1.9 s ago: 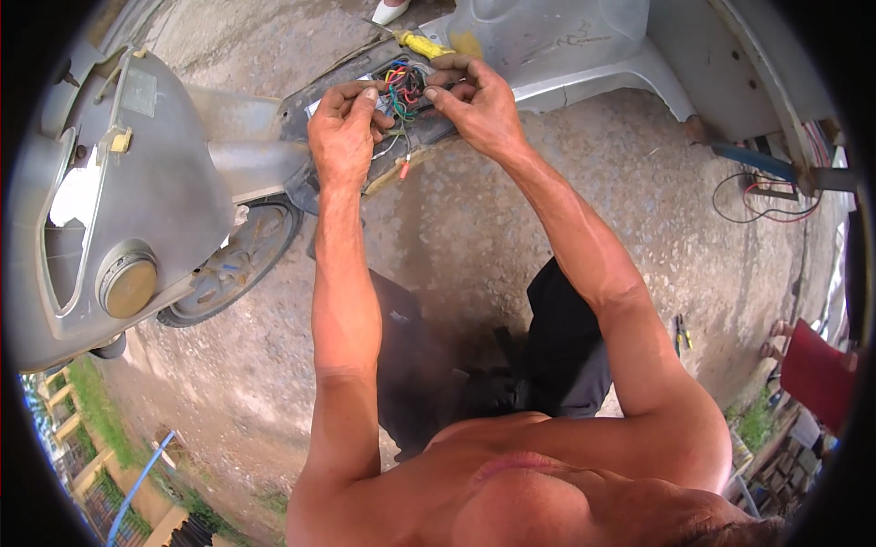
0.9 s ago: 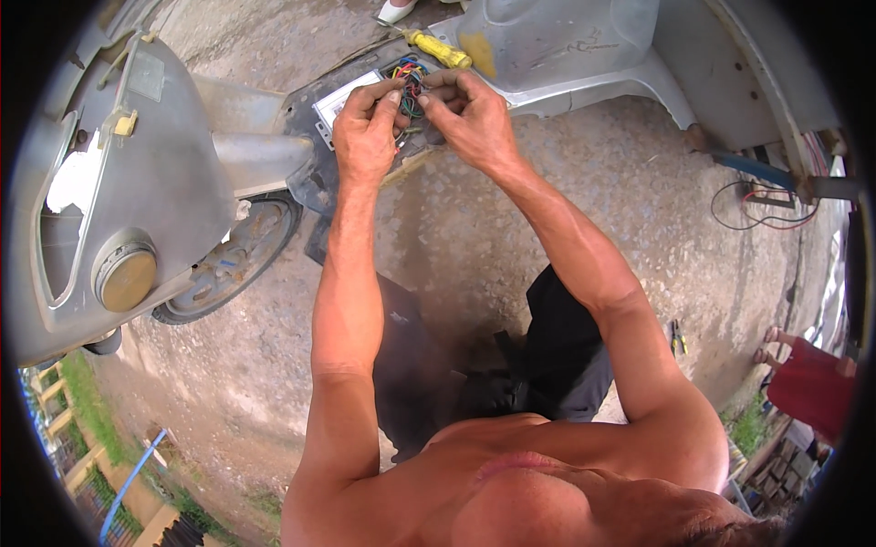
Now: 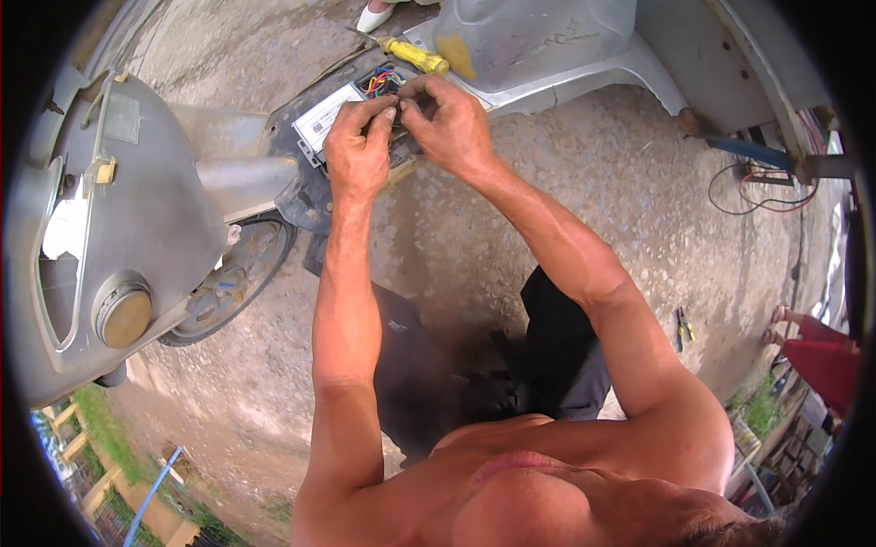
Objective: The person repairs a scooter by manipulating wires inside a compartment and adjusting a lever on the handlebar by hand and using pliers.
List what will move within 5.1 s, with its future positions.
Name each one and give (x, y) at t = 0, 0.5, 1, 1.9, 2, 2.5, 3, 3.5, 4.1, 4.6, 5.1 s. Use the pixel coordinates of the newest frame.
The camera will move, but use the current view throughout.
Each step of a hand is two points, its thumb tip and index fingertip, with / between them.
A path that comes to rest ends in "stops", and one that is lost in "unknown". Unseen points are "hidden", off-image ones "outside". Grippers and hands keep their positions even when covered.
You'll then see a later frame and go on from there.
left hand: (391, 113)/(391, 102) (382, 112)/(382, 105) (369, 110)/(364, 107) (370, 112)/(363, 104) (371, 111)/(362, 95) (372, 113)/(369, 107) (385, 116)/(382, 111) (397, 113)/(389, 94) (394, 116)/(391, 111) stops
right hand: (406, 105)/(408, 96) (405, 118)/(407, 106) (394, 122)/(397, 111) (394, 121)/(399, 109) (395, 120)/(400, 106) (399, 123)/(401, 110) (403, 114)/(406, 105) (418, 106)/(420, 99) (408, 115)/(408, 106) stops

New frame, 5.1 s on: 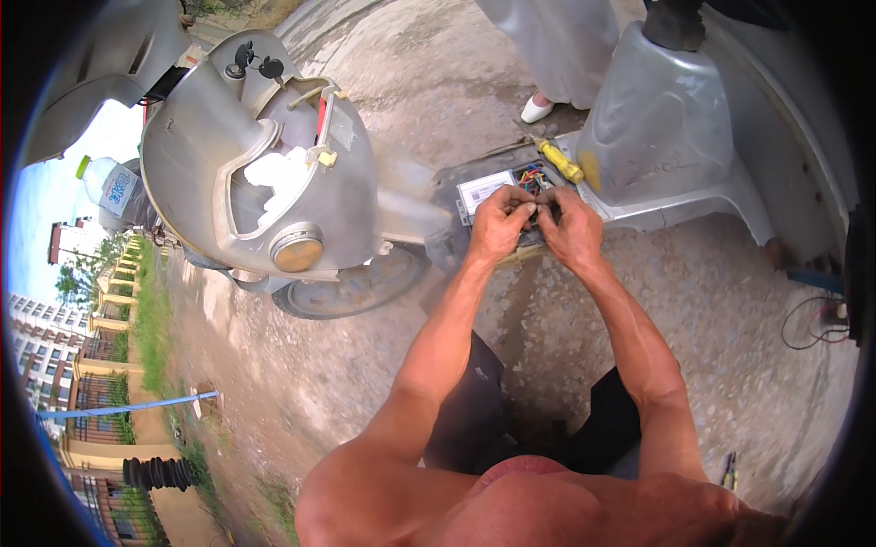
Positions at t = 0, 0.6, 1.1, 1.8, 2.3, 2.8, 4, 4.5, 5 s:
bundle of multicolored wires: (532, 182) (532, 183) (533, 182) (533, 181) (534, 182) (533, 181) (565, 203) (568, 198) (561, 189)
left hand: (531, 208)/(530, 199) (525, 210)/(522, 204) (524, 211)/(521, 206) (525, 209)/(521, 205) (524, 205)/(520, 198) (528, 208)/(526, 202) (550, 204)/(551, 196) (511, 259)/(518, 248) (119, 161)/(117, 146)
right hand: (544, 209)/(546, 201) (541, 210)/(543, 203) (540, 210)/(542, 203) (540, 209)/(541, 203) (540, 209)/(543, 201) (542, 207)/(545, 201) (577, 196)/(574, 197) (578, 183)/(580, 189) (578, 183)/(579, 189)

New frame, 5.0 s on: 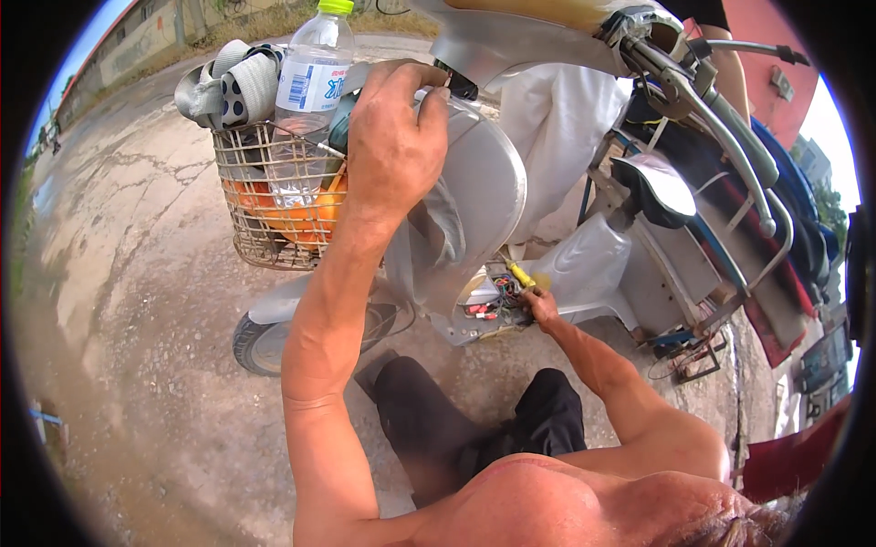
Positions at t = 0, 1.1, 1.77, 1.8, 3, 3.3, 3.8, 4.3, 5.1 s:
left hand: (436, 93)/(440, 79) (401, 71)/(404, 71) (395, 64)/(401, 69) (397, 64)/(402, 69) (411, 72)/(398, 82) (416, 57)/(412, 64) (405, 62)/(394, 62) (414, 62)/(409, 62) (424, 49)/(422, 51)

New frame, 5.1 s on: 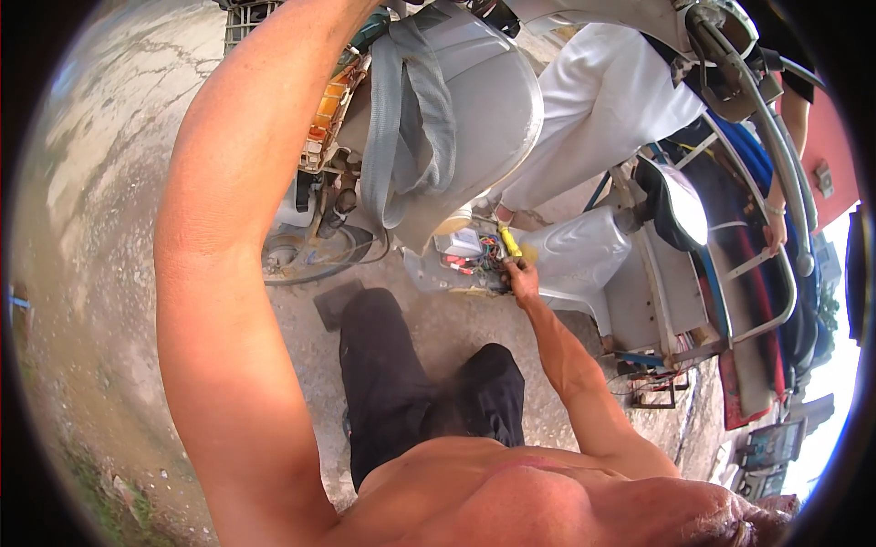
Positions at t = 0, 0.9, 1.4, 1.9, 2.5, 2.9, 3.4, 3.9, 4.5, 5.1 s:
right hand: (507, 258)/(505, 265) (508, 258)/(505, 265) (512, 256)/(504, 260) (500, 254)/(494, 261) (491, 254)/(488, 256) (496, 254)/(491, 257) (493, 255)/(489, 258) (497, 252)/(488, 251) (508, 253)/(499, 254) (495, 258)/(493, 257)

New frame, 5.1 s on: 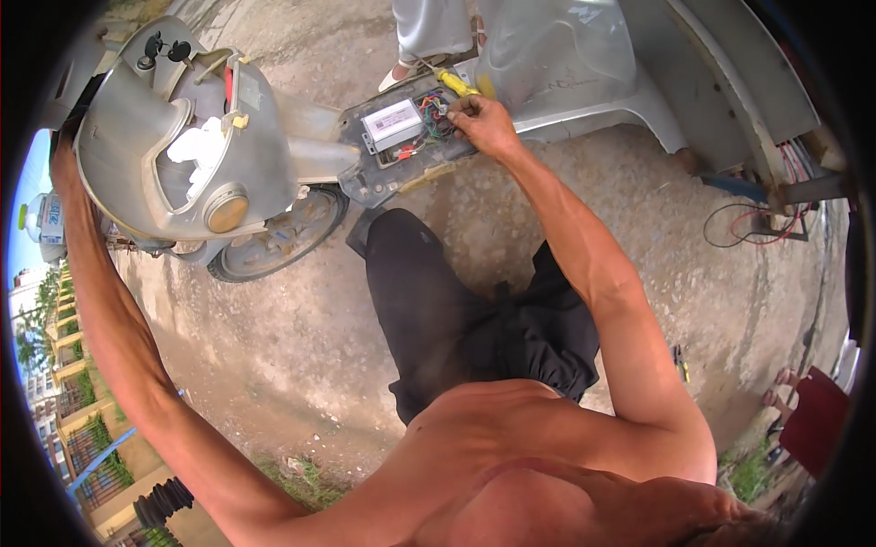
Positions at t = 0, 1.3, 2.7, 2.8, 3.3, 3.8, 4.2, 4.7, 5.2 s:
left hand: (90, 115)/(88, 99) (293, 266)/(297, 257) (212, 388)/(218, 390) (189, 374)/(195, 377) (65, 178)/(70, 174) (109, 26)/(125, 22) unknown
right hand: (452, 115)/(453, 113) (462, 116)/(461, 113) (642, 498)/(640, 499) (577, 508)/(577, 498) (74, 378)/(86, 364) unknown

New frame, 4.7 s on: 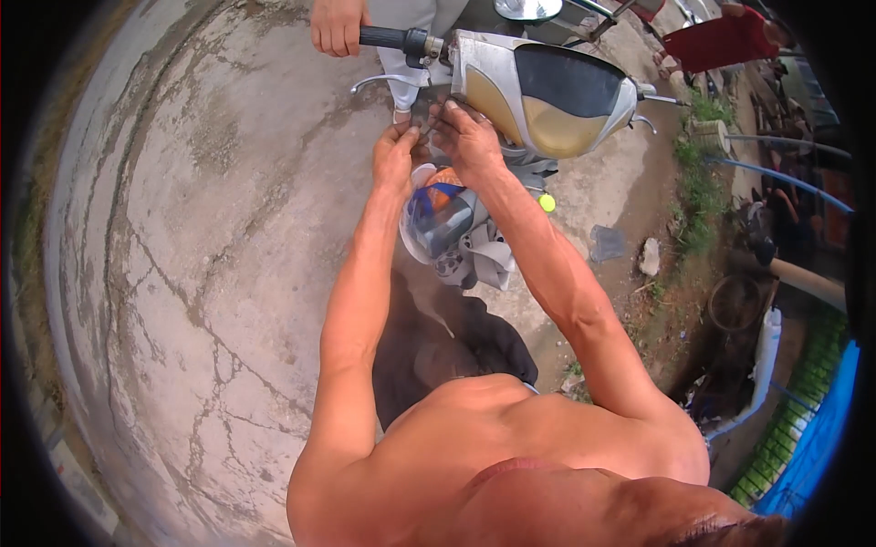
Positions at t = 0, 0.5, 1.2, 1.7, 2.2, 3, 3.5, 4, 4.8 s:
yellow-handled pliers: (615, 111) (615, 111) (615, 111) (615, 111) (615, 111) (615, 111) (615, 111) (615, 111) (608, 134)
thin black cable: (423, 123) (429, 102) (422, 113) (452, 92) (438, 116) hidden hidden hidden hidden
left hand: (416, 126)/(419, 125) (437, 81)/(444, 83) (423, 105)/(429, 101) (453, 107)/(456, 104) (423, 89)/(421, 90) (418, 363)/(414, 370) (569, 206)/(565, 213) (626, 227)/(621, 235) (625, 242)/(622, 250)
right hand: (448, 106)/(439, 102) (457, 104)/(450, 108) (452, 120)/(450, 123) (440, 204)/(435, 199) (566, 340)/(559, 332) (654, 281)/(649, 277) (688, 217)/(683, 216) (649, 133)/(644, 134) (612, 135)/(611, 139)

